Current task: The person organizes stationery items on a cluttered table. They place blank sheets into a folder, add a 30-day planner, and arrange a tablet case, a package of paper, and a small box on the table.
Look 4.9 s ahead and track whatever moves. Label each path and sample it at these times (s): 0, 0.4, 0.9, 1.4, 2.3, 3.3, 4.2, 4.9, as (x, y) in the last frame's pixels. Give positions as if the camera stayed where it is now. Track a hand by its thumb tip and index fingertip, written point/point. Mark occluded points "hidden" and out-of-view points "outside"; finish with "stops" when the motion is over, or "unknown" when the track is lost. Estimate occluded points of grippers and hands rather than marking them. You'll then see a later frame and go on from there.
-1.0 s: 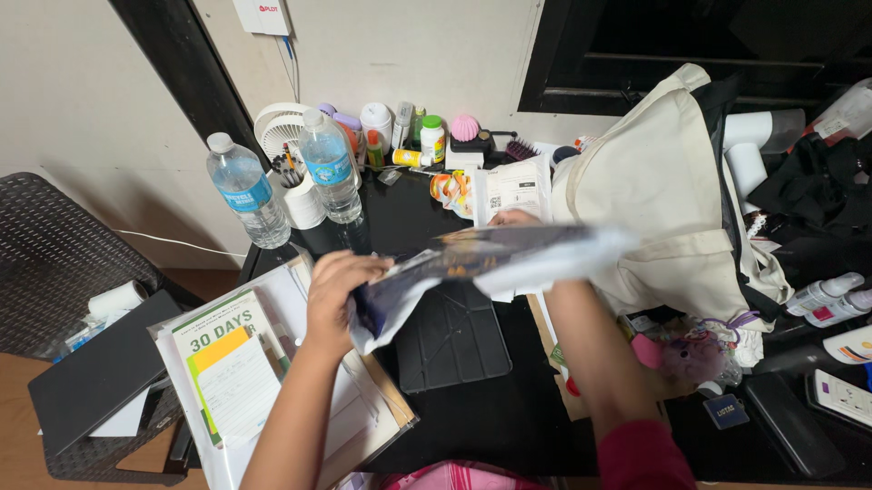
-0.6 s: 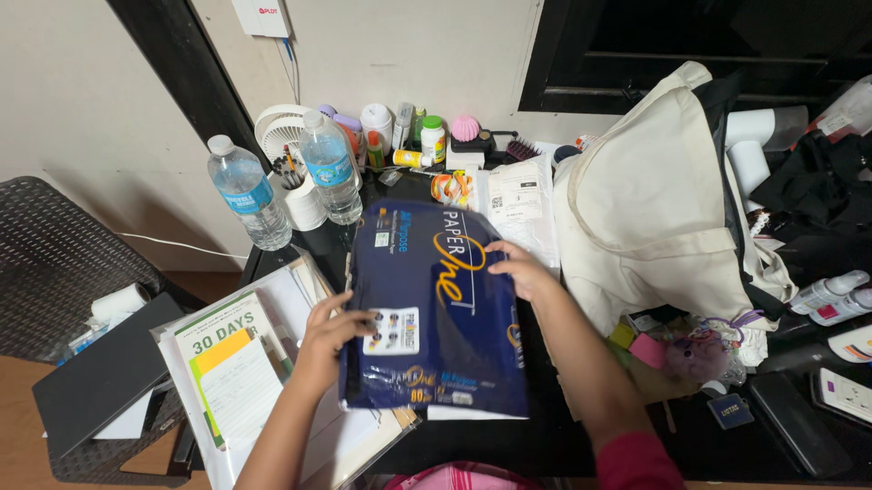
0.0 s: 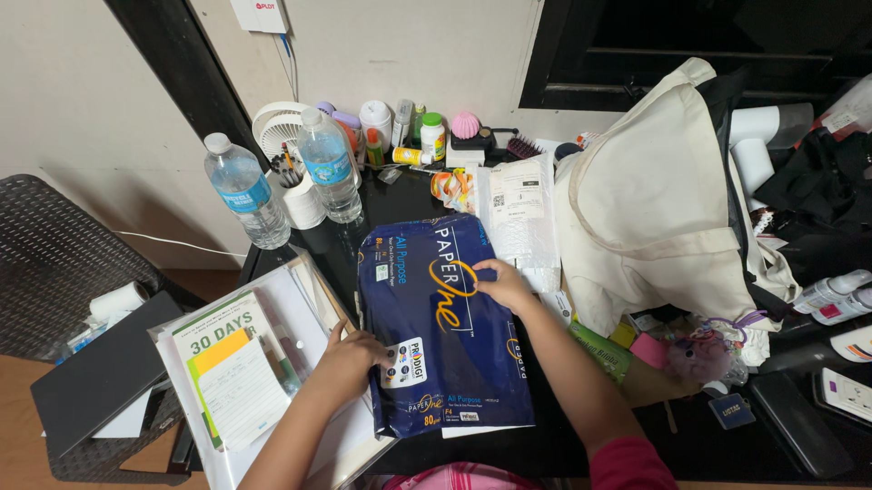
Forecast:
small green and yellow box: (601, 353) (601, 353) (601, 353) (577, 348) (471, 311) (446, 314) (423, 290) (424, 283)
left hand: (359, 373)/(392, 365) (425, 374)/(434, 348) (430, 407)/(428, 374) (426, 406)/(428, 369) (453, 361)/(449, 320) (430, 342)/(420, 312) (405, 319)/(387, 293) (417, 325)/(395, 292)
right hand: (475, 286)/(474, 270) (474, 287)/(480, 267) (510, 303)/(518, 283) (573, 379)/(574, 318) (469, 361)/(456, 330) (457, 352)/(450, 324) (448, 296)/(451, 283) (448, 300)/(455, 278)

